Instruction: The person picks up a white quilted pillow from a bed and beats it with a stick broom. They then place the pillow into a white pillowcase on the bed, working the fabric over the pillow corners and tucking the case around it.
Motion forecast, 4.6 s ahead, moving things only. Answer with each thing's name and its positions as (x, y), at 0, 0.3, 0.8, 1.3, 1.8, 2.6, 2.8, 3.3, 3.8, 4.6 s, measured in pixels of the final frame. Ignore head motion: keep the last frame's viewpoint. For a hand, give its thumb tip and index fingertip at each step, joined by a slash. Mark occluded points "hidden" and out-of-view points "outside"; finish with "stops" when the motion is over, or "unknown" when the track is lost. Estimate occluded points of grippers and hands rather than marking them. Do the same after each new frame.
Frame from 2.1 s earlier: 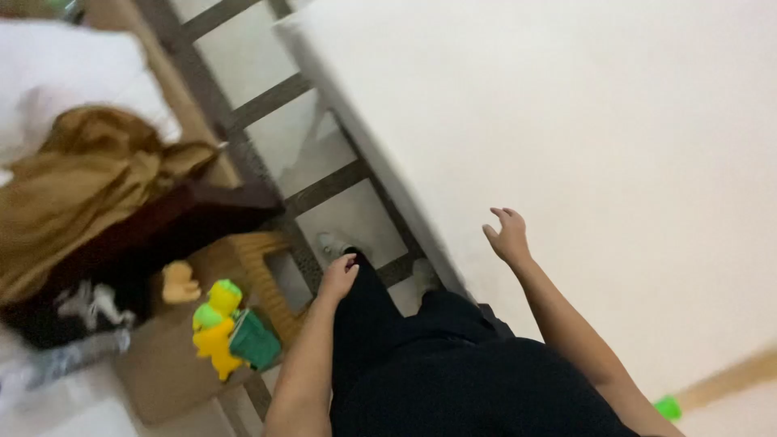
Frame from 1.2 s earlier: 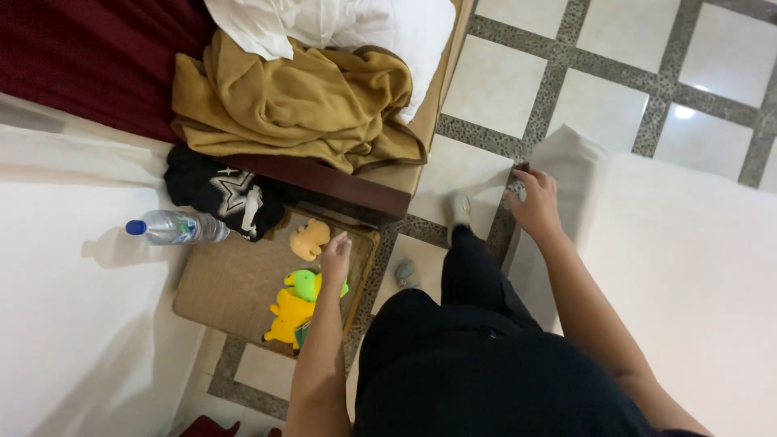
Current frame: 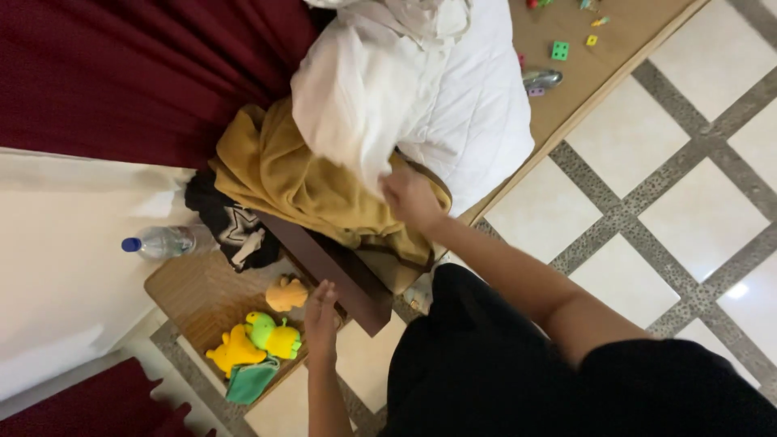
white quilted pillow: (471, 109) (471, 109) (471, 109) (471, 109) (471, 109) (438, 94) (452, 102) (483, 143) (512, 261) outside
plain cream pillow: hidden hidden hidden outside outside outside outside (505, 91) (545, 400) outside
crumpled white pillowcases: (358, 97) (376, 182) (377, 204) (376, 133) (345, 184) (351, 233) (348, 230) (376, 287) outside outside
left hand: (330, 294)/(324, 283) (384, 233)/(339, 222) (349, 224)/(333, 207) (414, 158)/(406, 126) (318, 244)/(299, 239) (344, 287)/(339, 286) (348, 288)/(343, 286) (379, 363)/(373, 358) outside outside
right hand: (394, 187)/(391, 196) (393, 265)/(382, 260) (435, 44)/outside (423, 150)/(405, 141) (404, 56)/outside (380, 53)/(373, 34) (401, 75)/(400, 58) (484, 139)/(492, 117) (533, 324)/(532, 304) outside

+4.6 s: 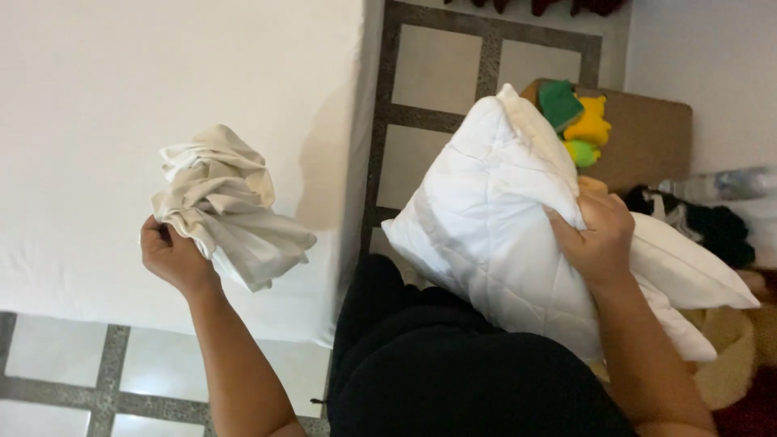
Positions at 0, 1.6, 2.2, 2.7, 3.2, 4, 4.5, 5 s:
white quilted pillow: (504, 231) (162, 29) (175, 6) (175, 6) (175, 6) (197, 47) (219, 60) (219, 53)
plain cream pillow: (649, 249) hidden outside stops
crumpled white pillowcases: (228, 204) (141, 243) (168, 231) stops
stick broom with green handle: hidden hidden outside outside outside (190, 32) outside outside
left hand: (174, 209)/(179, 210) (168, 206)/(186, 207) (271, 231)/(284, 246) (260, 160)/(262, 203) (260, 182)/(288, 193) (267, 161)/(276, 169) (312, 182)/(312, 192) (327, 183)/(327, 198)
right hand: (543, 209)/(571, 222) outside outside outside outside (339, 5)/outside outside outside

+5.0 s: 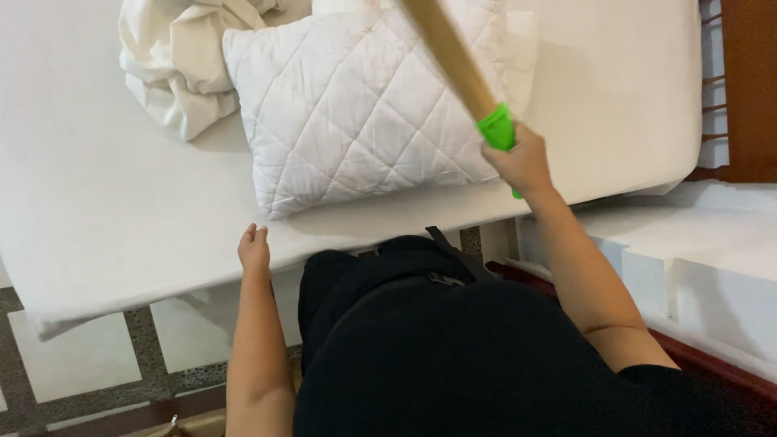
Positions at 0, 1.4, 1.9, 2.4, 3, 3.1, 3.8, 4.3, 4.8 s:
stick broom with green handle: (449, 55) (530, 89) (556, 83) (527, 87) (389, 120) (398, 94) (434, 53) (370, 106) (342, 134)
left hand: (265, 226)/(255, 223) (277, 197)/(270, 188) (279, 195)/(272, 186) (280, 196)/(274, 188) (270, 210)/(265, 202) (265, 216)/(260, 207) (248, 243)/(242, 236) (244, 250)/(238, 243) (241, 262)/(236, 254)
right hand: (485, 145)/(496, 131) (506, 186)/(519, 176) (513, 180)/(523, 178) (500, 192)/(510, 183) (477, 199)/(480, 193) (479, 186)/(489, 176) (453, 147)/(462, 138) (444, 164)/(452, 150) (436, 180)/(442, 163)

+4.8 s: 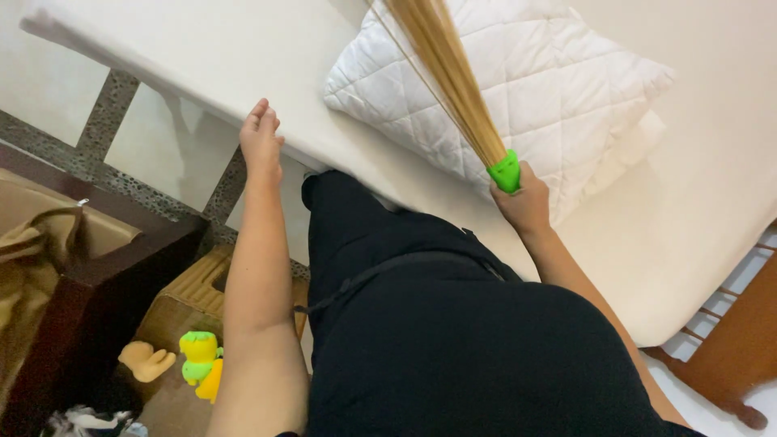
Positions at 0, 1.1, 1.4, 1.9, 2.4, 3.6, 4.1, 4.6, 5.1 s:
white quilted pillow: (492, 97) (492, 97) (492, 97) (492, 97) (492, 97) (492, 97) (489, 90) (481, 83) (461, 144)
stick broom with green handle: (452, 75) (580, 98) (526, 85) (556, 111) (627, 163) (613, 155) (609, 169) stops
left hand: (271, 109)/(268, 99) (303, 102)/(298, 91) (315, 95)/(310, 84) (326, 90)/(322, 77) (342, 82)/(340, 67) (346, 79)/(339, 64) (335, 106)/(317, 95) outside outside
right hand: (488, 182)/(505, 173) (525, 190)/(539, 186) (531, 202)/(548, 194) (541, 208)/(555, 210) (564, 221)/(578, 220) (565, 197)/(595, 196) (527, 212)/(531, 225) (606, 244)/(598, 258) (646, 252)/(648, 260)

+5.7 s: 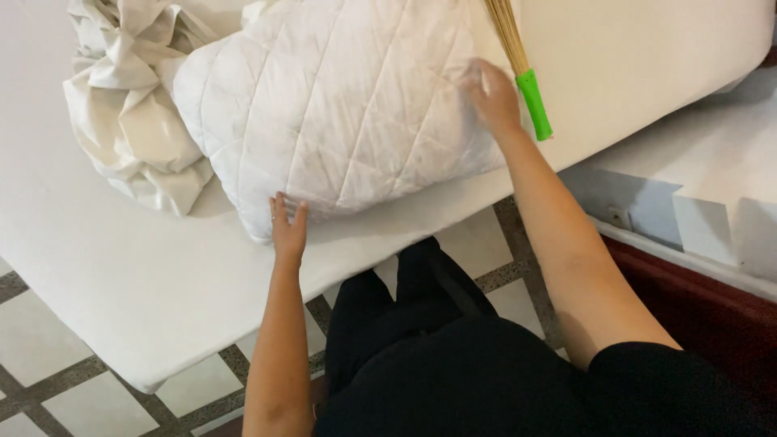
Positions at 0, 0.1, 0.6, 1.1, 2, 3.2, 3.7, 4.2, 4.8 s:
stick broom with green handle: (507, 30) (507, 30) (520, 9) outside (468, 101) (350, 128) (321, 142) (311, 163) (336, 174)
left hand: (303, 203)/(276, 195) (309, 209)/(283, 196) (326, 241)/(307, 222) (313, 220)/(294, 197) (284, 232)/(267, 212) (279, 241)/(259, 227) (278, 244)/(259, 232) (282, 257)/(261, 247) (296, 271)/(275, 266)
right hand: (464, 82)/(475, 59) (505, 79)/(531, 50) (509, 119)/(513, 122) (641, 136)/(677, 104) (470, 224)/(483, 211) (464, 219)/(473, 206) (450, 198)/(457, 181) (447, 192)/(453, 177) (477, 176)/(468, 157)

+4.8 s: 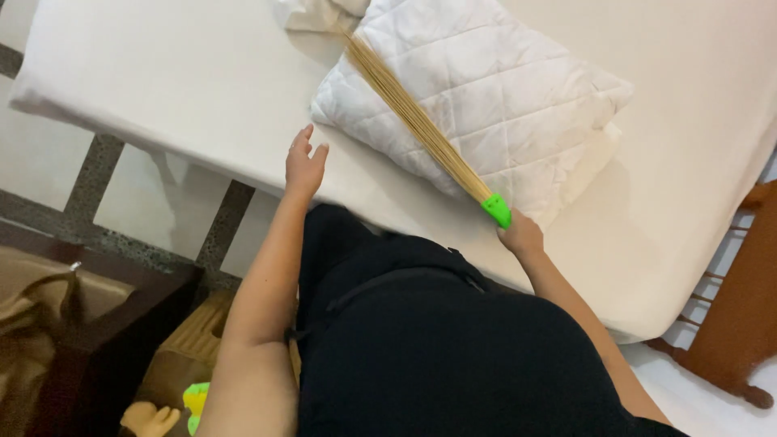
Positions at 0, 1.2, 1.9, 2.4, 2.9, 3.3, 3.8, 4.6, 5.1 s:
stick broom with green handle: (422, 127) (471, 96) (441, 118) (487, 98) (493, 122) (642, 176) (596, 175) (589, 155) (515, 117)
left hand: (325, 147)/(310, 127) (310, 149)/(294, 131) (328, 144)/(314, 123) (336, 139)/(323, 119) (341, 135)/(329, 115) (353, 133)/(343, 111) (363, 130)/(354, 109) (341, 103)/(333, 80) (300, 98)/(294, 77)
right hand: (496, 230)/(503, 214) (512, 197)/(524, 192) (515, 214)/(525, 203) (526, 200)/(535, 195) (511, 241)/(523, 236) (543, 234)/(549, 236) (514, 252)/(517, 256) (506, 224)/(512, 227) (461, 202)/(473, 201)

